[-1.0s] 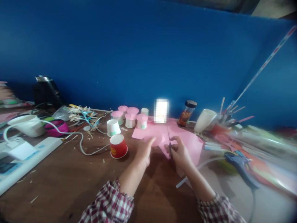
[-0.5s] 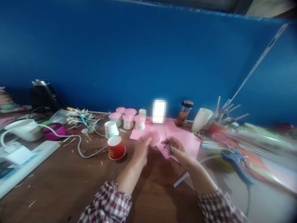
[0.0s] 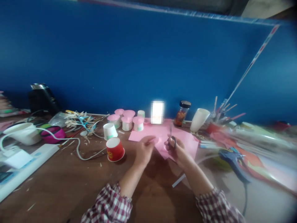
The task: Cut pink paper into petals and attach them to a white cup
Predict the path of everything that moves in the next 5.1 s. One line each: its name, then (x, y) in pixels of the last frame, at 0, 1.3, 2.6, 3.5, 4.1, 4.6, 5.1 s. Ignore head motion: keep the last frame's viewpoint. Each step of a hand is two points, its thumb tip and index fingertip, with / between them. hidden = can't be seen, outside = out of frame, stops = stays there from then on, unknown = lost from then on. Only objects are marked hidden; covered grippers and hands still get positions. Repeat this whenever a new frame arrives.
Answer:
dark-handled scissors: (171, 136) (174, 137) (173, 137) (156, 151) stops
small pink paper petal piece: (159, 142) (162, 144) (162, 143) (142, 131) (147, 141) stops
left hand: (155, 141)/(156, 137) (160, 142)/(159, 143) (161, 143)/(159, 146) (145, 132)/(142, 135) (149, 136)/(147, 138) stops
right hand: (169, 139)/(168, 136) (167, 141)/(171, 135) (166, 141)/(171, 135) (156, 156)/(152, 155) (155, 154)/(153, 154) (155, 154)/(153, 157) (154, 154)/(152, 156)

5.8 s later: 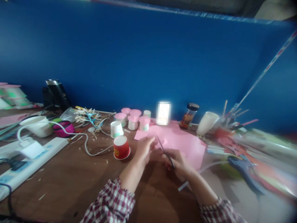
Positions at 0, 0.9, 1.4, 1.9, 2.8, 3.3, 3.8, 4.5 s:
dark-handled scissors: (164, 151) (164, 152) (164, 152) (164, 151) (177, 142) (181, 140) (181, 140) (189, 132)
small pink paper petal piece: (155, 140) (154, 140) (154, 139) (153, 137) (150, 132) (152, 132) (151, 134) (149, 137)
left hand: (156, 136)/(154, 138) (155, 136)/(154, 138) (155, 136)/(153, 137) (155, 136)/(153, 138) (153, 136)/(150, 137) (154, 136)/(150, 137) (153, 137)/(150, 138) (149, 140)/(147, 135)
right hand: (161, 155)/(159, 156) (161, 154)/(159, 156) (161, 154)/(162, 159) (160, 155)/(160, 157) (173, 149)/(178, 141) (179, 144)/(185, 138) (184, 145)/(187, 138) (186, 139)/(188, 131)

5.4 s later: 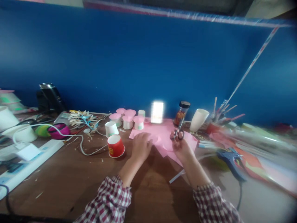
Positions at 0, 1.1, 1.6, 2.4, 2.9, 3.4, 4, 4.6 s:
dark-handled scissors: (179, 131) (172, 133) (168, 134) (168, 139) (170, 139) (173, 135) (171, 139) (178, 137)
notched pink paper sheet: (165, 145) (164, 147) (164, 148) (164, 145) (163, 147) (163, 147) (160, 138) (165, 138)
left hand: (152, 139)/(151, 136) (160, 144)/(160, 149) (164, 147)/(167, 146) (160, 153)/(160, 153) (152, 146)/(149, 144) (153, 142)/(155, 141) (147, 137)/(151, 137) (152, 136)/(156, 137)
right hand: (179, 132)/(177, 130) (171, 137)/(170, 133) (168, 138)/(166, 133) (169, 145)/(172, 135) (171, 144)/(172, 135) (171, 140)/(173, 134) (168, 136)/(169, 137) (171, 135)/(176, 134)

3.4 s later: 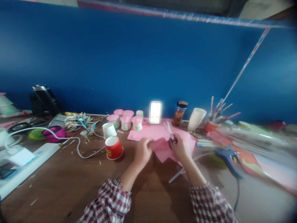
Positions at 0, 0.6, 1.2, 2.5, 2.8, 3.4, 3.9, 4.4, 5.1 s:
dark-handled scissors: (171, 135) (170, 139) (176, 137) (158, 141) stops
notched pink paper sheet: (161, 147) (158, 138) (164, 138) (151, 132) (150, 132) (150, 133) (151, 133) (152, 134) (153, 134)
left hand: (151, 143)/(154, 141) (146, 138)/(150, 137) (151, 137)/(155, 137) (150, 135)/(150, 135) (151, 135)/(151, 135) (151, 136)/(151, 135) (150, 134)/(151, 136) (152, 136)/(152, 137) (150, 134)/(149, 134)
right hand: (170, 140)/(171, 134) (167, 136)/(168, 138) (170, 136)/(174, 134) (156, 147)/(154, 141) (156, 148)/(154, 141) (155, 148)/(154, 141) stops

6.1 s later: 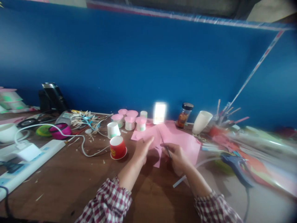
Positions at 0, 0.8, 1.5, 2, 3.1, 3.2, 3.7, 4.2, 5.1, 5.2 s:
dark-handled scissors: (164, 144) (165, 145) (165, 145) (166, 145) (176, 139) (175, 139) (172, 139) (173, 137) (172, 139) (171, 139)
notched pink paper sheet: (159, 136) (161, 137) (162, 137) (163, 138) (167, 151) stops
pink paper cutout: hidden hidden hidden hidden (152, 137) (153, 138) (157, 138) (158, 139) (161, 143) (162, 144)
left hand: (155, 135)/(153, 136) (156, 138)/(154, 139) (156, 139)/(152, 142) (156, 139)/(153, 140) (153, 140)/(152, 138) (155, 140)/(153, 138) (156, 140)/(156, 141) (156, 142)/(155, 139) (160, 140)/(159, 142) (161, 141)/(160, 141)
right hand: (161, 149)/(160, 145) (162, 149)/(160, 146) (162, 148)/(160, 146) (163, 148)/(162, 146) (172, 139)/(177, 144) (171, 139)/(175, 144) (168, 141)/(172, 142) (170, 140)/(173, 141) (167, 141)/(169, 138) (168, 141)/(170, 138)

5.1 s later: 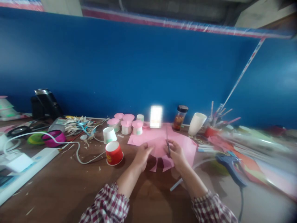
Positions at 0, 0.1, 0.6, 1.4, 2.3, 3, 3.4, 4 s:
dark-handled scissors: (168, 142) (167, 142) (166, 143) (159, 147) stops
pink paper cutout: (158, 147) (158, 147) (156, 145) (145, 137) (148, 140) stops
left hand: (156, 144)/(155, 145) (157, 144)/(156, 144) (159, 146)/(156, 144) (147, 137)/(145, 138) (151, 140)/(150, 143) unknown
right hand: (163, 145)/(165, 141) (163, 144)/(166, 141) (163, 145)/(165, 140) (156, 153)/(155, 149) stops

